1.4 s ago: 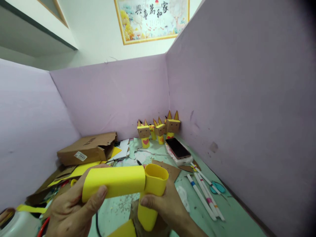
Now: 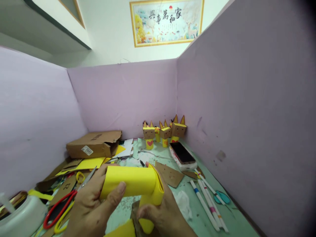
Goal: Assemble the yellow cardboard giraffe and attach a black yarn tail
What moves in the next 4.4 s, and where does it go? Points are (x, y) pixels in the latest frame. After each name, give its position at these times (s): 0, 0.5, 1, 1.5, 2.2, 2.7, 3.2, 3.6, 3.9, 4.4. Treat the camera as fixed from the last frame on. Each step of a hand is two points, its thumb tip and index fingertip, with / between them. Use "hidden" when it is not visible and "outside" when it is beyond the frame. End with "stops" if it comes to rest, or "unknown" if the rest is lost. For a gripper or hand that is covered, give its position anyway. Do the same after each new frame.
yellow cardboard giraffe with box head and pink spots: (147, 217) (140, 224) (139, 226) (157, 209) (154, 219) (148, 219) (147, 217) (145, 221) stops
yellow paper-covered cardboard tube: (128, 182) (126, 187) (125, 188) (155, 155) (139, 160) (121, 146) (133, 160) stops
left hand: (125, 183)/(122, 179) (121, 186)/(121, 189) (122, 186)/(124, 186) (129, 181)/(118, 146) (147, 175)/(144, 162) (131, 153)/(131, 145) (145, 169)/(141, 155) (146, 171)/(142, 164) (146, 171)/(142, 166) (146, 171)/(144, 169)
right hand: (132, 213)/(146, 164) (128, 216)/(141, 167) (124, 225)/(136, 172) (173, 162)/(156, 159) (163, 162)/(144, 172) (153, 172)/(140, 170) (160, 165)/(137, 168) (158, 164)/(137, 166) (159, 161)/(137, 166) (159, 158)/(136, 158)

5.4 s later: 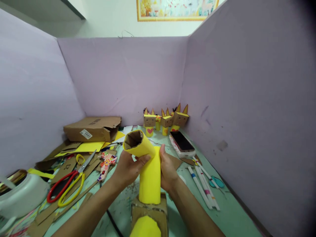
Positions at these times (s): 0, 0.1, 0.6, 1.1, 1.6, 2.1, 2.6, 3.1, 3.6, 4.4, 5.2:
yellow cardboard giraffe with box head and pink spots: (150, 199) (152, 198) (150, 200) (147, 202) (147, 205) (147, 207) (146, 207) (151, 202) (150, 189) (142, 145) (142, 142)
yellow paper-covered cardboard tube: (139, 145) (137, 146) (138, 148) (128, 156) (126, 163) (126, 163) (126, 163) (134, 154) (107, 164) (113, 155) (111, 162)
left hand: (150, 154)/(149, 152) (151, 156)/(148, 143) (132, 157)/(128, 150) (127, 164)/(126, 153) (124, 173)/(125, 166) (123, 173)/(125, 167) (125, 170)/(128, 165) (133, 159)/(134, 157) (101, 182)/(100, 165) (109, 163)/(105, 149) (119, 154)/(116, 144)
right hand: (160, 144)/(140, 144) (161, 144)/(141, 146) (163, 143)/(143, 146) (159, 147)/(142, 142) (157, 152)/(140, 143) (156, 153)/(139, 144) (155, 153)/(138, 145) (164, 156)/(145, 159) (149, 173)/(142, 154) (118, 149)/(121, 145) (151, 154)/(159, 144)

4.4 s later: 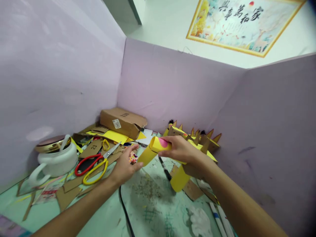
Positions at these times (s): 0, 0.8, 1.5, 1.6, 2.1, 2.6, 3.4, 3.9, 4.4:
yellow cardboard giraffe with box head and pink spots: (187, 161) (178, 155) (173, 144) (173, 144) (173, 145) (171, 140) (175, 140) stops
yellow paper-covered cardboard tube: (147, 155) (142, 161) (150, 153) (149, 153) (145, 153) (142, 156) (149, 150) (149, 150) (148, 155)
left hand: (143, 162)/(139, 146) (152, 157)/(149, 146) (154, 149)/(151, 142) (154, 150)/(151, 143) (150, 155)/(148, 142) (148, 154)/(152, 143) (153, 153)/(151, 145) stops
right hand: (160, 154)/(161, 150) (186, 172)/(193, 164) (172, 157)/(174, 153) (172, 158)/(174, 154) (191, 153)/(205, 145) (148, 152)/(149, 133) (149, 143)/(150, 136) (150, 148)/(151, 136) (152, 147)/(151, 142)

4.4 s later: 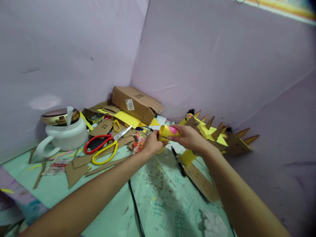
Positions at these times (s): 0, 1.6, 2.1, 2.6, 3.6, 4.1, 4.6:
yellow cardboard giraffe with box head and pink spots: (200, 134) hidden (200, 141) (200, 141) (199, 140) (197, 139) (194, 139)
right hand: (169, 137)/(168, 130) (197, 139)/(203, 122) (225, 173)/(232, 169) (217, 163)/(225, 152) (211, 152)/(218, 132) (202, 149)/(203, 136) (202, 149)/(201, 137)

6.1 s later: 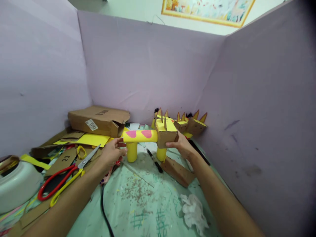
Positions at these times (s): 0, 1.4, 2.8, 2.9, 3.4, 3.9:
yellow cardboard giraffe with box head and pink spots: (158, 136) (175, 127) (170, 140) (170, 141) (167, 142) (165, 143)
yellow paper-covered cardboard tube: (132, 152) (141, 128) (131, 144) (130, 146) (128, 149) hidden
floral patterned hot glue gun: (113, 167) (113, 167) (106, 152) (107, 153) (111, 154) (113, 155)
left hand: (128, 151)/(127, 141) (115, 152)/(116, 152) (111, 166)/(110, 169) (112, 167)/(113, 170) (119, 167)/(114, 176) (122, 167)/(121, 173)
right hand: (166, 145)/(166, 128) (181, 135)/(186, 128) (179, 153)/(183, 142) (178, 154)/(182, 142) (178, 154)/(180, 145) (177, 155)/(176, 144)

